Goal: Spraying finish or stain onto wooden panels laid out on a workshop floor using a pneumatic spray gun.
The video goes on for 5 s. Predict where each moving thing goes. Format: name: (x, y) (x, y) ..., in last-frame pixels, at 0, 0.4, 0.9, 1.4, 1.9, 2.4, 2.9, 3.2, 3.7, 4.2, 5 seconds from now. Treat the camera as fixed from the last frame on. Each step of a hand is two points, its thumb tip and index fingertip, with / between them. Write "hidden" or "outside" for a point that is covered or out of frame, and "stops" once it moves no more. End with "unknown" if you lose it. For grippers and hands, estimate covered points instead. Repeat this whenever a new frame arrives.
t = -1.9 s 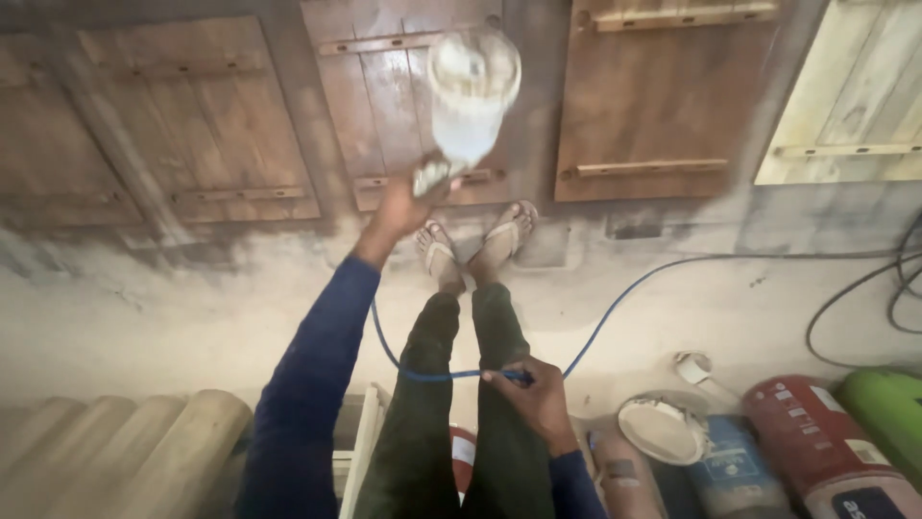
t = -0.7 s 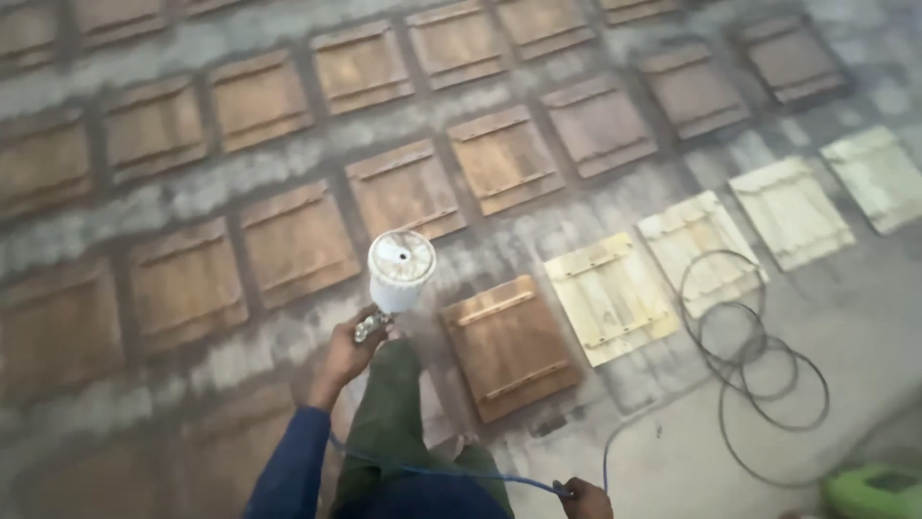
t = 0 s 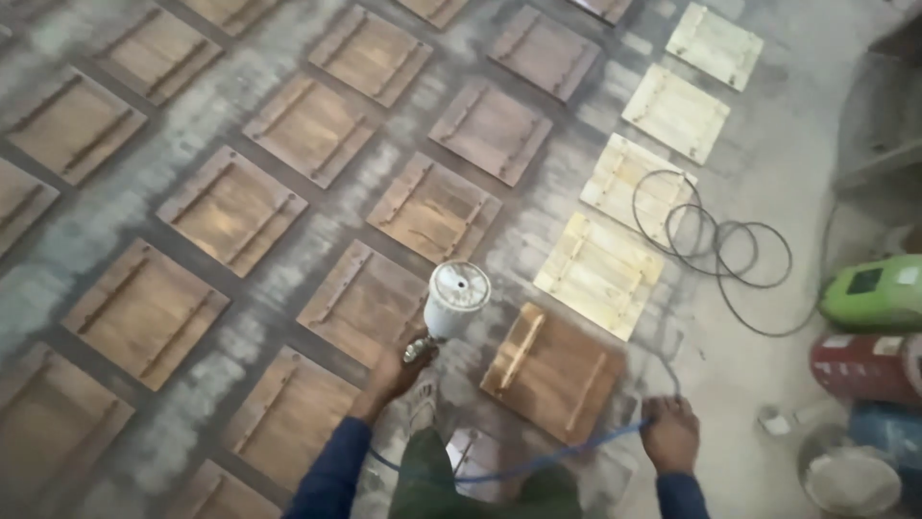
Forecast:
spray gun with white cup: (448, 311) (425, 304) (454, 250) (477, 295) (446, 287) (431, 317) (457, 295) (470, 300) (475, 318) (491, 300) (544, 330)
long blue air hose: (562, 454) (550, 422) (513, 437) (497, 419) (469, 417) (460, 415) (473, 416) (478, 408) (481, 408) (494, 389) (565, 427)
left hand: (435, 359)/(432, 340) (401, 348)/(405, 336) (435, 288)/(439, 277) (464, 317)/(465, 310) (443, 309)/(441, 307) (425, 334)/(423, 326) (456, 310)/(455, 306) (468, 312)/(464, 308) (458, 336)/(457, 325) (474, 315)/(473, 304) (538, 346)/(535, 335)
right hand: (650, 414)/(653, 413) (639, 382)/(652, 374) (596, 401)/(600, 400) (560, 382)/(561, 384) (521, 383)/(523, 389) (511, 378)/(515, 383) (521, 384)/(523, 387) (524, 378)/(525, 382) (527, 377)/(527, 384) (534, 363)/(531, 372) (604, 421)/(604, 425)

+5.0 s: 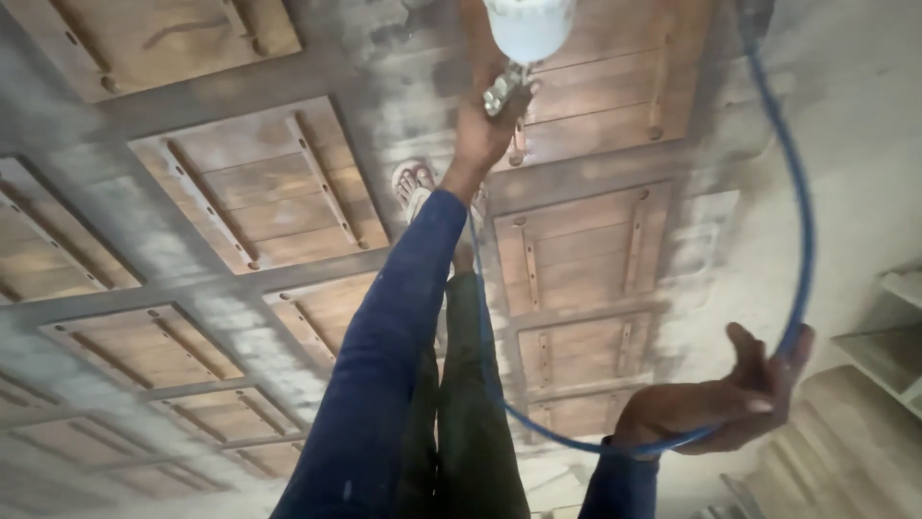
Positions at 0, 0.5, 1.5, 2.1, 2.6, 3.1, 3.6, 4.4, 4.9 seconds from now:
spray gun with white cup: (523, 40) (559, 119) (465, 163) (237, 116) (241, 129) outside outside hidden hidden
long blue air hose: (670, 443) (689, 449) (629, 472) (548, 463) (512, 455) (445, 383) (508, 377) outside hidden
left hand: (530, 95)/(510, 65) (539, 179)/(527, 150) (450, 228)/(437, 196) (296, 173)/(284, 152) (292, 198)/(274, 172) (255, 105)/(240, 79) (178, 37)/(178, 1) unknown
right hand: (772, 400)/(765, 343) (793, 410)/(776, 347) (748, 395)/(736, 340) (637, 368)/(644, 315) (576, 324)/(586, 297) (513, 218)/(528, 212) (648, 209)/(660, 184) unknown

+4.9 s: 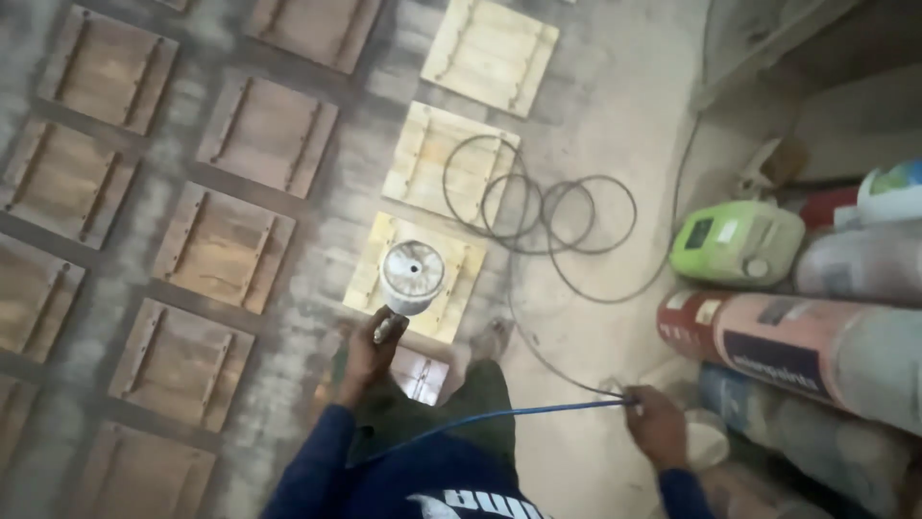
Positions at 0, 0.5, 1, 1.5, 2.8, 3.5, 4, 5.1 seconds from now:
spray gun with white cup: (408, 288) (461, 345) (478, 451) (469, 442) (420, 474) (357, 416) (376, 410) (387, 396)
long blue air hose: (555, 408) (673, 378) (697, 451) (579, 383) outside (472, 472) (455, 458) (468, 460)
left hand: (402, 331)/(395, 318) (481, 381)/(473, 371) (513, 475)/(501, 465) (508, 467)/(498, 460) (438, 514)/(429, 499) (365, 414)/(364, 414) (397, 425)/(387, 423) (412, 417)/(405, 412)
right hand: (630, 400)/(632, 393) (740, 398)/(739, 388) (742, 474)/(739, 465) (677, 440)/(676, 435) outside (464, 446)/(464, 443) (441, 422)/(445, 418) (458, 423)/(467, 422)

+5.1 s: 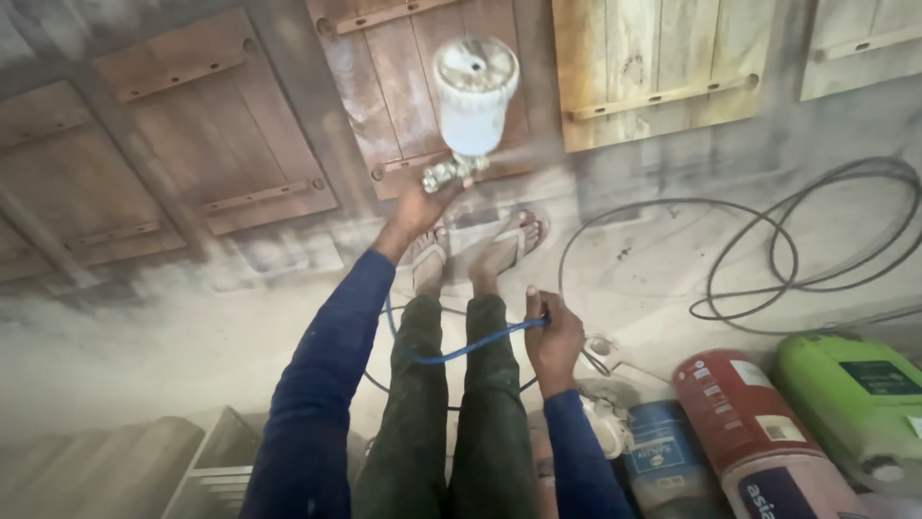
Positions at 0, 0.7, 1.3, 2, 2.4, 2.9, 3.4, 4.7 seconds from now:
spray gun with white cup: (470, 118) (498, 118) (484, 18) outside (570, 85) outside outside (727, 47)
long blue air hose: (490, 339) (513, 326) (535, 310) (549, 287) (557, 289) (567, 263) (606, 262) (670, 278)
left hand: (470, 189)/(463, 168) (492, 185)/(482, 167) (495, 77)/(475, 46) (537, 17)/outside (546, 152)/(535, 127) (575, 30)/(559, 2) (613, 43)/(604, 6) (687, 119)/(672, 88)
right hand: (532, 290)/(535, 297) (559, 270)/(563, 276) (583, 266)/(584, 272) (605, 245)/(604, 256) (620, 225)/(618, 237) (624, 220)/(624, 228) (668, 217)/(661, 228) (728, 221)/(714, 232)

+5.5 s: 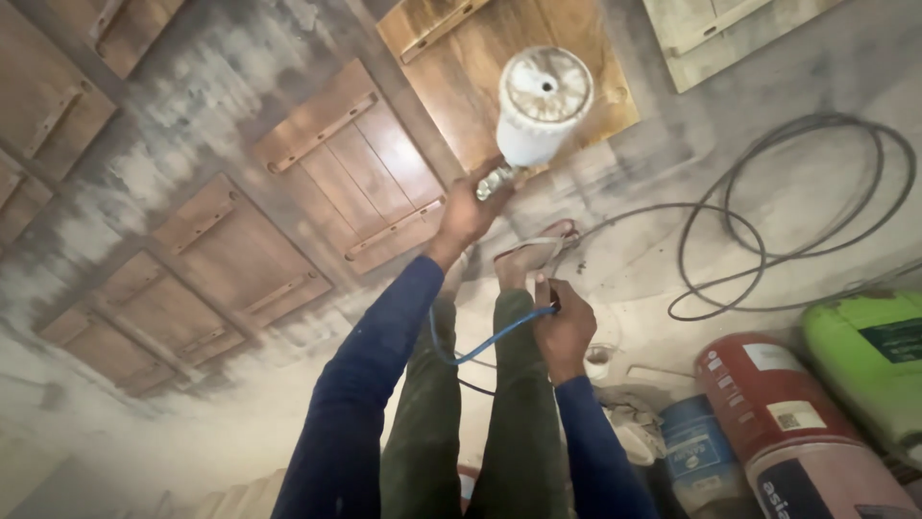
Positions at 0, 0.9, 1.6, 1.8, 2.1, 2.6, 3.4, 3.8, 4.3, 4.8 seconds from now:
spray gun with white cup: (533, 123) (538, 162) (496, 328) (508, 337) (577, 322) (642, 308) (654, 280) (563, 294) (577, 295) (372, 244)
long blue air hose: (504, 332) (504, 350) (503, 441) (518, 454) (570, 453) (625, 446) (627, 439) (620, 449) (593, 451) (484, 450)
left hand: (510, 180)/(500, 149) (511, 220)/(508, 193) (468, 369)/(465, 330) (485, 377)/(477, 342) (546, 358)/(541, 324) (609, 341)/(605, 312) (610, 314)/(612, 286) (546, 331)/(537, 313) (565, 331)/(554, 311) (401, 290)/(390, 276)
right hand: (539, 277)/(545, 283) (533, 297)/(539, 301) (530, 393)/(538, 396) (544, 407)/(552, 410) (586, 416)/(591, 415) (654, 416)/(655, 413) (651, 412)/(655, 407) (643, 417)/(648, 412) (614, 413)/(621, 410) (506, 406)/(512, 397)

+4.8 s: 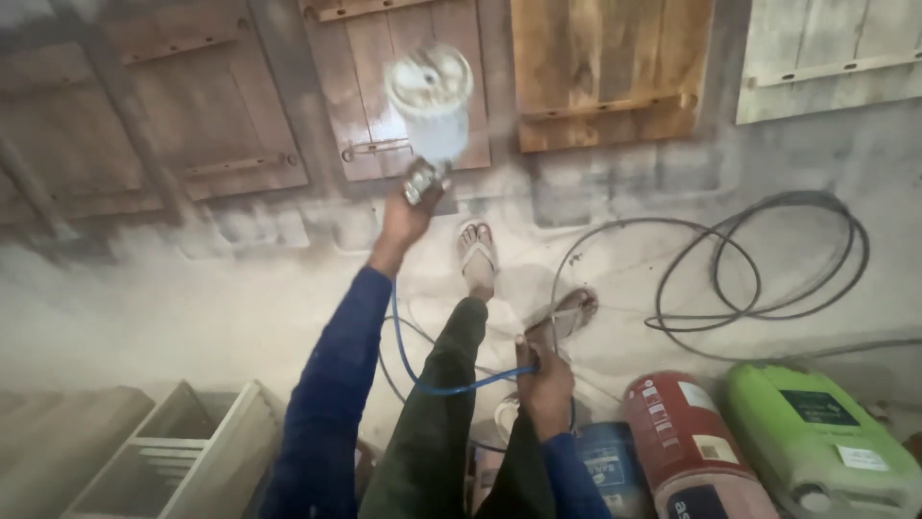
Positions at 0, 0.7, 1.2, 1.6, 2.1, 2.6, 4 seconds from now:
spray gun with white cup: (431, 123) (421, 61) (476, 45) (517, 47) (548, 18) outside (511, 95)
long blue air hose: (478, 383) (450, 343) (478, 333) (510, 327) (540, 317) (561, 310) (465, 327)
left hand: (439, 188)/(431, 169) (422, 132)/(404, 104) (468, 116)/(456, 89) (505, 120)/(495, 95) (535, 93)/(526, 64) (592, 71)/(577, 44) (474, 153)/(470, 102)
right hand: (520, 343)/(526, 336) (492, 299)/(498, 307) (522, 295)/(527, 307) (554, 283)/(557, 295) (588, 271)/(585, 284) (613, 271)/(606, 284) (507, 297)/(512, 305)

